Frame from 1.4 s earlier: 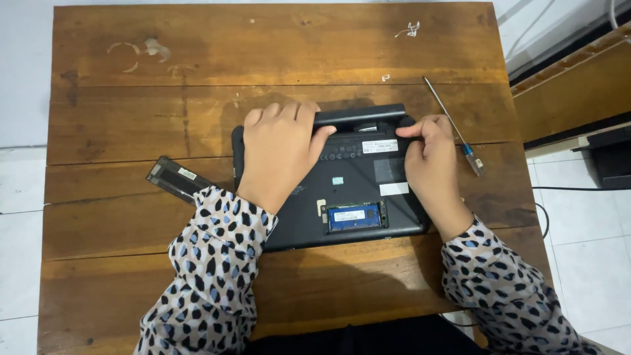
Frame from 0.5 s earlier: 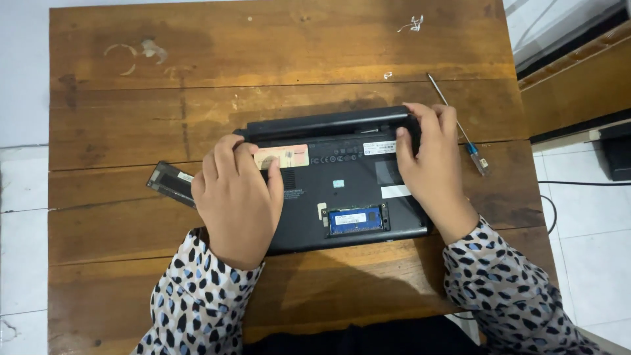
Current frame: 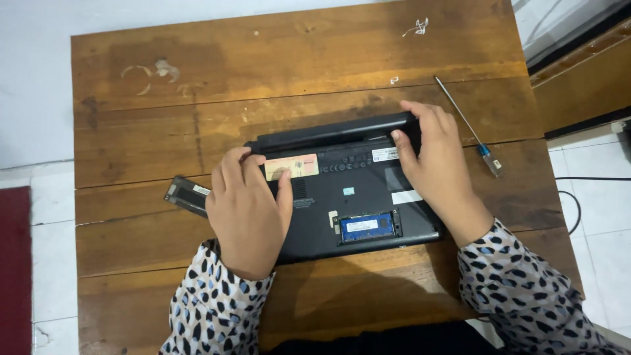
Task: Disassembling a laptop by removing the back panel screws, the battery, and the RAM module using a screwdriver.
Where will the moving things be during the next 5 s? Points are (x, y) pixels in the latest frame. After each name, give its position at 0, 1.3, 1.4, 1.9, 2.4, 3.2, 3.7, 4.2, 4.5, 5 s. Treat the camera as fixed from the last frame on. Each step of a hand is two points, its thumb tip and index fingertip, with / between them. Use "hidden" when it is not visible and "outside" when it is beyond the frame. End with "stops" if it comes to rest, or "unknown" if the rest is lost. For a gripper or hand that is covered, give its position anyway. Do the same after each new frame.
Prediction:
black laptop battery: (333, 132) (336, 104) (317, 96) (109, 173) (123, 180) stops
left hand: (284, 175)/(259, 164) (321, 116)/(312, 95) (304, 109)/(285, 99) (113, 177)/(101, 193) (219, 203)/(187, 197) (330, 167)/(299, 132) (335, 190)/(335, 179) (336, 223)/(338, 225) (338, 221)/(338, 229) (349, 208)/(344, 220)
right hand: (397, 133)/(403, 103) (391, 112)/(398, 88) (387, 117)/(399, 77) (358, 159)/(353, 130) (359, 158)/(354, 133) (493, 144)/(499, 133) (452, 195)/(446, 166) (412, 208)/(398, 224) (411, 205)/(395, 222) (412, 202)/(399, 218)

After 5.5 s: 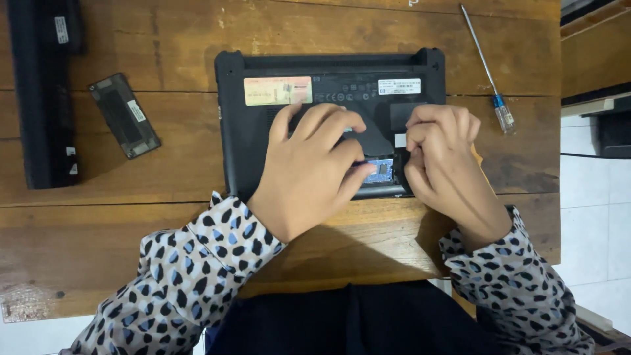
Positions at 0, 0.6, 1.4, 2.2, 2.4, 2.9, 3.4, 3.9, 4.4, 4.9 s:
blue RAM module: (367, 172) (187, 59) (135, 108) (133, 122) stops
orange screwdriver with red cap: (477, 158) (477, 158) (477, 158) (477, 158) (488, 139) (583, 133) (538, 135) (528, 135) (526, 140) (530, 172)
left hand: (371, 164)/(351, 165) (174, 76)/(172, 64) (119, 93)/(101, 113) (297, 161)/(276, 83) (330, 216)/(339, 121) (334, 194)/(341, 99) stops
right hand: (429, 157)/(414, 148) (430, 159)/(414, 149) (433, 157)/(414, 151) (463, 165)/(479, 133) (475, 155)/(474, 126) (526, 152)/outside (491, 156)/(602, 150) (488, 175)/(560, 169) (514, 163)/(599, 134) (513, 171)/(580, 127)

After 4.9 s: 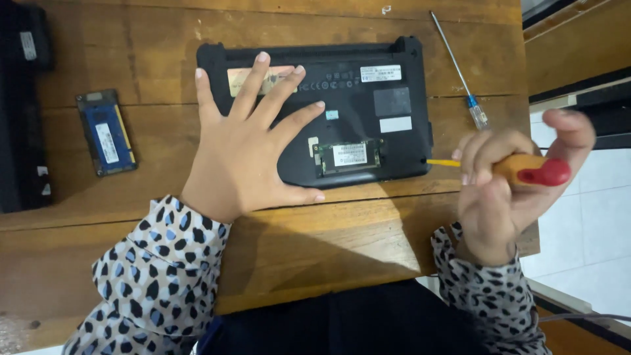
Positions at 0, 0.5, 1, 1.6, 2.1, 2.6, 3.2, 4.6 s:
orange screwdriver with red cap: (503, 169) (516, 150) (504, 136) (510, 132) (497, 123) (501, 122) (497, 120) (520, 128)
left hand: (323, 199)/(319, 107) (322, 200)/(318, 108) (321, 200)/(318, 109) (322, 200)/(319, 108) (302, 134)/(287, 85) (280, 121)/(260, 73) stops
right hand: (489, 168)/(546, 124) (496, 127)/(554, 114) (501, 138)/(540, 105) (486, 131)/(570, 107) (485, 132)/(506, 139) (480, 131)/(512, 107) (476, 134)/(514, 136) (493, 134)/(547, 97)

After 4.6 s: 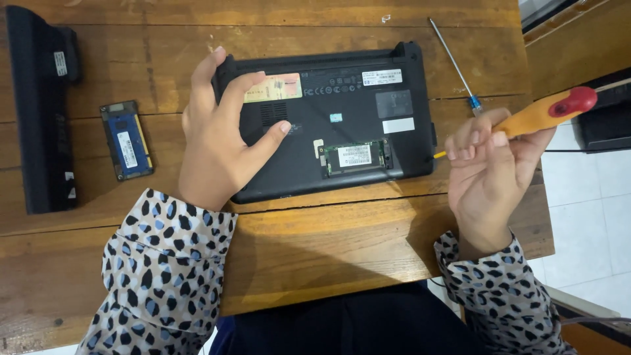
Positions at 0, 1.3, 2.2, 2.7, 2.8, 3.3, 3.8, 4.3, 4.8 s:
orange screwdriver with red cap: (518, 124) (508, 141) (503, 133) (497, 126) (496, 125) (507, 144) (498, 150) (503, 144) (501, 157)
right hand: (493, 132)/(544, 93) (485, 147)/(507, 119) (484, 147)/(507, 125) (477, 137)/(501, 132) (480, 138)/(508, 136) (490, 154)/(501, 142) (473, 150)/(473, 145) (477, 146)/(501, 137) (478, 153)/(507, 140)

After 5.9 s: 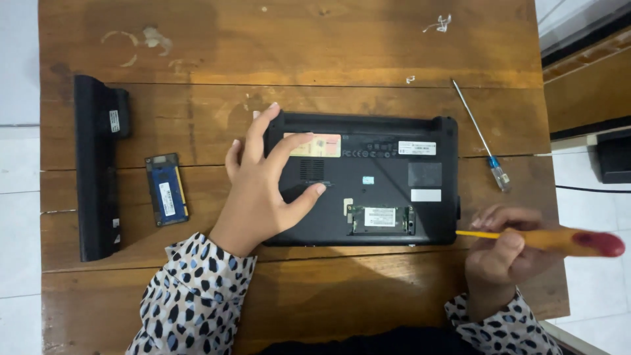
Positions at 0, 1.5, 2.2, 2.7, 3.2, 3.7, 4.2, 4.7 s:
orange screwdriver with red cap: (537, 240) (529, 230) (527, 246) (517, 226) (531, 235) (526, 226) (532, 238) (529, 229)
right hand: (510, 231)/(573, 225) (501, 223)/(513, 221) (499, 224)/(525, 233) (493, 230)/(514, 208) (502, 229)/(505, 228) (505, 231)/(520, 210) (494, 226)/(518, 229) (510, 235)/(521, 213)

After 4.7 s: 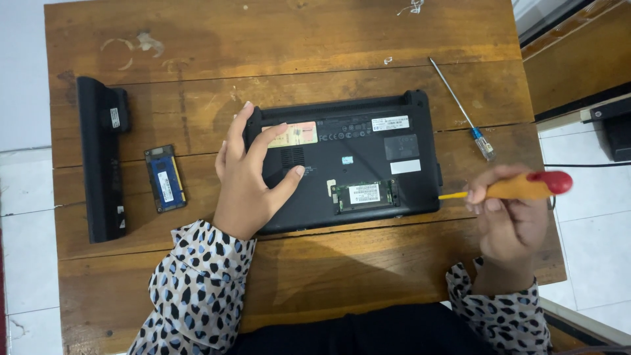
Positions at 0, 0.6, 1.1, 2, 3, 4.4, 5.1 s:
orange screwdriver with red cap: (505, 189) (494, 195) (512, 204) (513, 203) (502, 197) (504, 201) (507, 199)
left hand: (301, 171)/(288, 132) (301, 171)/(288, 132) (301, 171)/(288, 132) (301, 171)/(288, 132) (302, 171)/(289, 132) (193, 152)/(187, 158) (171, 179)/(144, 159)
right hand: (489, 198)/(495, 175) (472, 202)/(505, 170) (487, 204)/(500, 203) (491, 207)/(505, 201) (476, 199)/(507, 180) (498, 206)/(532, 179) (501, 200)/(534, 177)

